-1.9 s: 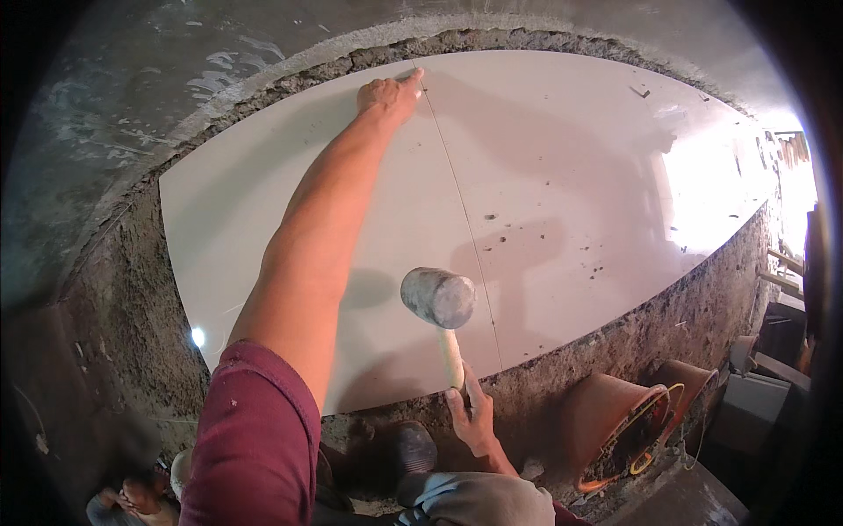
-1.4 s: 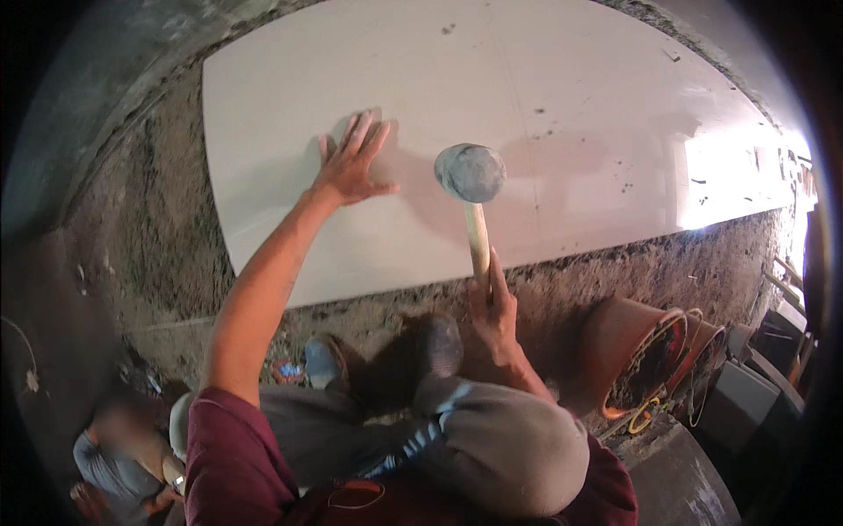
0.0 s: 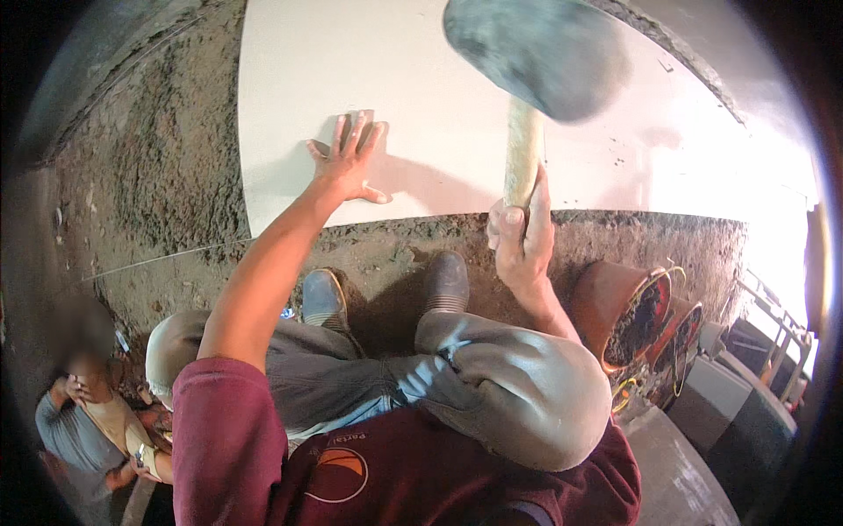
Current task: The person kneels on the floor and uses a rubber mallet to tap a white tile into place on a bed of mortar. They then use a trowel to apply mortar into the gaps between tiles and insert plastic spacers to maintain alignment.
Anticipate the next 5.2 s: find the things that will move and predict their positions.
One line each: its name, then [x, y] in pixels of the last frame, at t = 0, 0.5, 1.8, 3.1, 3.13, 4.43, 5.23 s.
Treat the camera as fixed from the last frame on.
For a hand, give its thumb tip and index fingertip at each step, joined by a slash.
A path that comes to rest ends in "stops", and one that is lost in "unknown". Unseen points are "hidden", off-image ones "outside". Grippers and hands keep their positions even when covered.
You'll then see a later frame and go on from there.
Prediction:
rubber mallet with wooden handle: [529, 99] [448, 142] [525, 109] [425, 152] [424, 139] [531, 197] [510, 212]
right hand: [506, 208]/[528, 166] [469, 213]/[486, 175] [485, 190]/[506, 149] [458, 222]/[469, 181] [459, 224]/[472, 181] [519, 264]/[528, 240] [511, 272]/[526, 245]

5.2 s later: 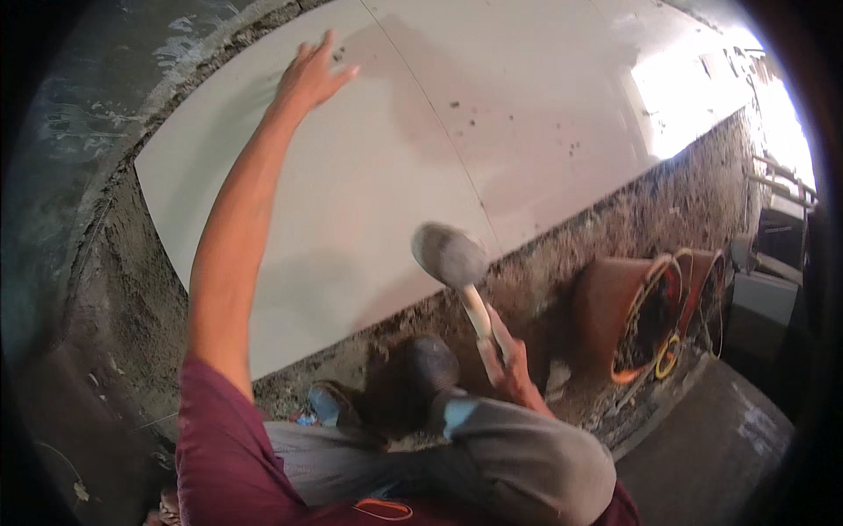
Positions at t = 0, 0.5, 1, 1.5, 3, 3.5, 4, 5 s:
rubber mallet with wooden handle: [462, 279] [499, 242] [383, 259] [327, 307] [401, 242] [351, 218] [406, 224] [543, 236]
left hand: [355, 79]/[329, 40] [329, 315]/[290, 247] [331, 315]/[290, 247] [329, 313]/[290, 248] [368, 288]/[316, 221] [363, 294]/[318, 225] [346, 305]/[321, 238] [427, 276]/[435, 229]
right hand: [482, 344]/[491, 308] [455, 351]/[459, 304] [413, 337]/[414, 290] [394, 349]/[385, 311] [440, 321]/[450, 277] [425, 327]/[437, 277] [454, 325]/[464, 283] [523, 332]/[537, 296]

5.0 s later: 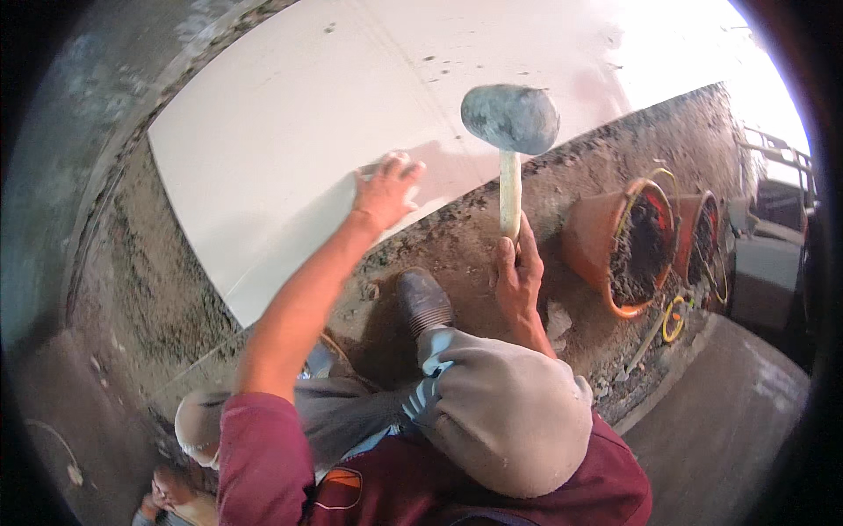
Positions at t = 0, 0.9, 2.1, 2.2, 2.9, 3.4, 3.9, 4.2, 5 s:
rubber mallet with wooden handle: [510, 145] [335, 154] [206, 115] [225, 200] [194, 139] [225, 221] [193, 179] [212, 238] [296, 143]
left hand: [413, 213]/[419, 168] [335, 256]/[281, 209] [337, 259]/[271, 247] [335, 255]/[272, 246] [323, 242]/[273, 242] [321, 245]/[274, 244] [323, 245]/[271, 245] [315, 249]/[273, 244] [311, 251]/[250, 222]
right hand: [504, 237]/[515, 207] [395, 213]/[390, 174] [279, 207]/[273, 161] [274, 222]/[261, 184] [275, 209]/[265, 171] [277, 226]/[256, 194] [268, 217]/[259, 181] [259, 238]/[237, 205] [341, 212]/[336, 163]

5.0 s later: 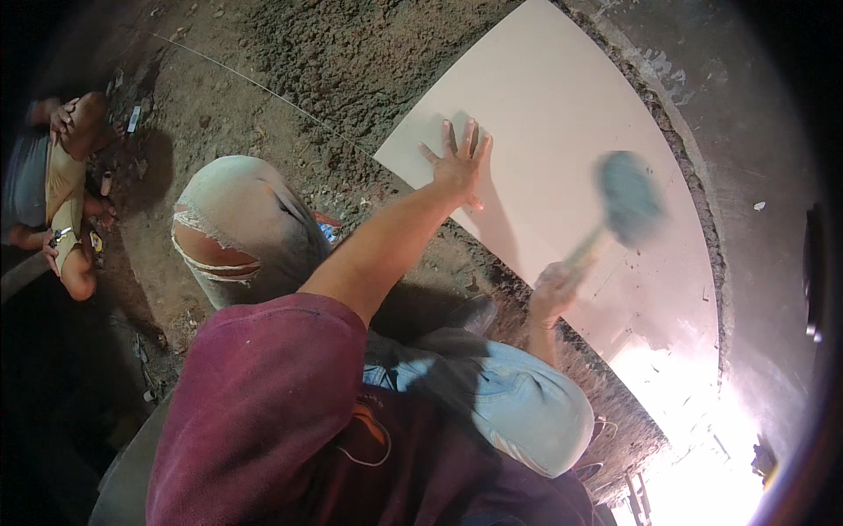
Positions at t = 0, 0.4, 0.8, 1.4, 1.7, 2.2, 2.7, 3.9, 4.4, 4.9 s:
rubber mallet with wooden handle: [616, 218] [583, 222] [588, 233] [607, 210] [645, 303] [625, 371] [560, 291] [596, 265] [602, 231] [604, 231]
right hand: [572, 264]/[602, 249] [556, 272]/[586, 256] [540, 288]/[570, 275] [561, 281]/[591, 269] [584, 345]/[609, 341] [576, 387]/[587, 385] [539, 332]/[549, 322] [558, 301]/[592, 295] [552, 298]/[586, 287] [547, 302]/[583, 291]

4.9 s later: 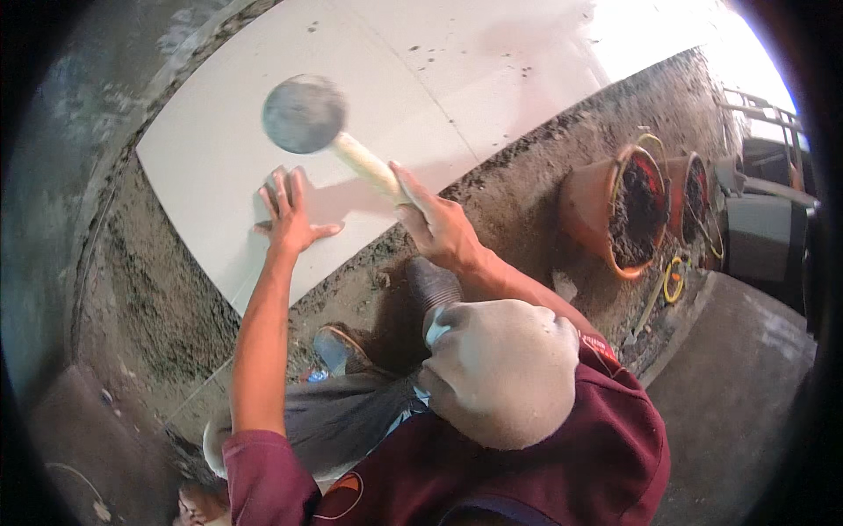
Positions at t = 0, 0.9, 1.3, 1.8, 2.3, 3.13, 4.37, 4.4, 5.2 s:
rubber mallet with wooden handle: [332, 137] [293, 83] [242, 171] [209, 137] [214, 134] [336, 223] [489, 159] [481, 158] [426, 150]
left hand: [336, 235]/[296, 173] [346, 223]/[285, 202] [274, 404]/[275, 406] unknown
right hand: [409, 222]/[406, 174] [368, 154]/[359, 116] [268, 196]/[252, 170] [205, 203]/[217, 179] [204, 198]/[214, 181] [403, 264]/[394, 239] [503, 226]/[498, 212] [497, 224]/[492, 211] [455, 209]/[456, 192]

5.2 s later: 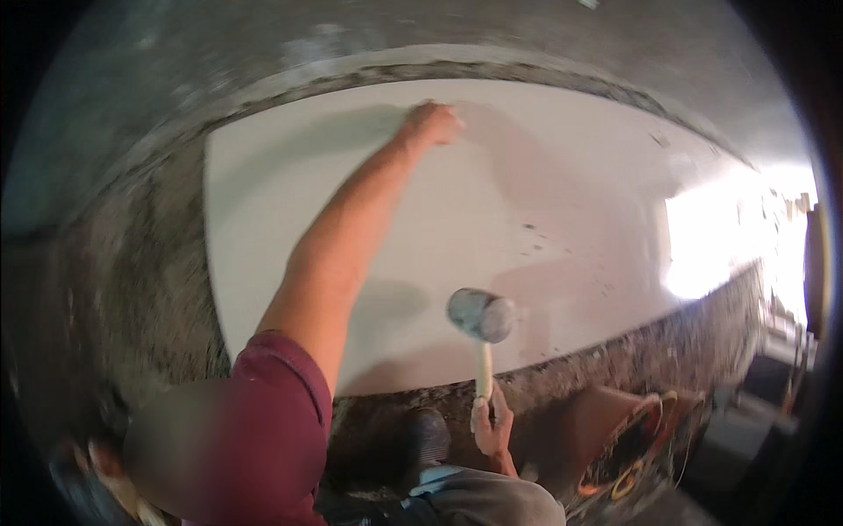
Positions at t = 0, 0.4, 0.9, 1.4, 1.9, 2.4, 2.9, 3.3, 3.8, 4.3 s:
rubber mallet with wooden handle: [483, 335] [411, 211] [369, 237] [404, 323] [473, 383] [532, 420] [516, 413] [510, 406] [526, 431] [526, 431]
left hand: [451, 133]/[453, 106] [308, 295]/[277, 230] [312, 291]/[281, 228] [338, 351]/[322, 281] [387, 352]/[405, 312] [495, 366]/[513, 353] [488, 371]/[505, 353] [484, 375]/[497, 355] [186, 450]/[181, 437] outside
right hand: [478, 399]/[486, 379] [422, 321]/[437, 281] [398, 320]/[405, 280] [422, 402]/[438, 370] [465, 439]/[488, 418] [501, 466]/[515, 459] [493, 454]/[510, 444] [485, 449]/[497, 441] [479, 506]/[470, 499] outside

